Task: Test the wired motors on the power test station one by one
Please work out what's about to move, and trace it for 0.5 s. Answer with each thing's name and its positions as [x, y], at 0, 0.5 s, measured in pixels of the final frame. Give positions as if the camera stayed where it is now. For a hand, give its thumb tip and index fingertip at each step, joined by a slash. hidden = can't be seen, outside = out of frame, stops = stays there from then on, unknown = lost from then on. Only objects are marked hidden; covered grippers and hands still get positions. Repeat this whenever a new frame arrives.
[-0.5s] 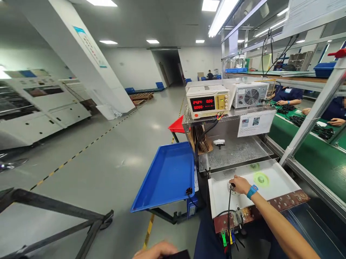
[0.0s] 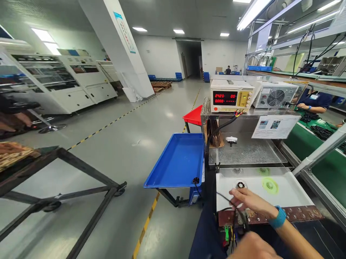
right hand: [232, 190]/[229, 196] [262, 208]/[259, 219]

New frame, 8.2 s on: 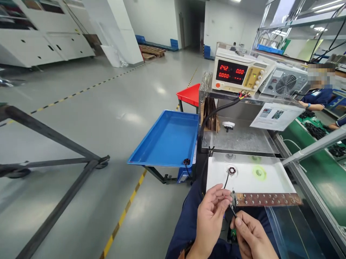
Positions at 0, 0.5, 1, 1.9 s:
wired motor with black cable and control box: [228, 191] [226, 193] [222, 201] [224, 200]
left hand: [228, 197]/[224, 188] [223, 205]/[221, 203] [215, 218]/[216, 219] [213, 217]/[217, 211]
right hand: [236, 218]/[232, 230] [229, 227]/[225, 222] [225, 228]/[222, 239] [224, 217]/[222, 227]

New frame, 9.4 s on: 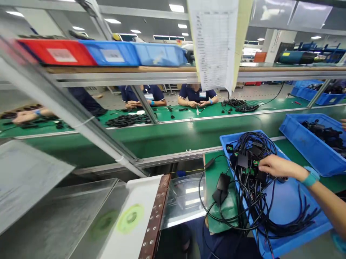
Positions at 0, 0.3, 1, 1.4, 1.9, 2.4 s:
wired motor with black cable and control box: [222, 187] [222, 187] [224, 184] [223, 181] [231, 174] [223, 183]
round motor with black cable: hidden hidden [310, 159] [292, 189] [299, 190] [299, 190]
round motor with black cable: hidden hidden hidden [285, 177] [279, 173] [289, 159]
right hand: [258, 168]/[263, 174] [283, 175]/[284, 176] [301, 166]/[302, 163] [287, 189]/[287, 185] [280, 175]/[281, 174] [289, 152]/[288, 156]

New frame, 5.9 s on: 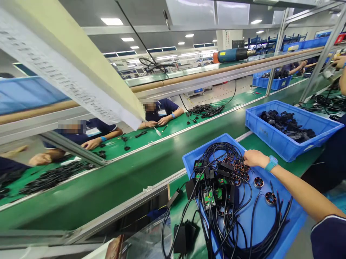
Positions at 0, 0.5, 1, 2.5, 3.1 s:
round motor with black cable: [246, 160] [253, 163] [252, 166] [253, 132] [243, 139]
bundle of black motor cables: [215, 180] [215, 180] [215, 180] [221, 164] [215, 160]
right hand: [245, 165]/[246, 165] [250, 154]/[250, 157] [255, 169]/[247, 159] [245, 125]/[240, 131] [246, 132]/[241, 135]

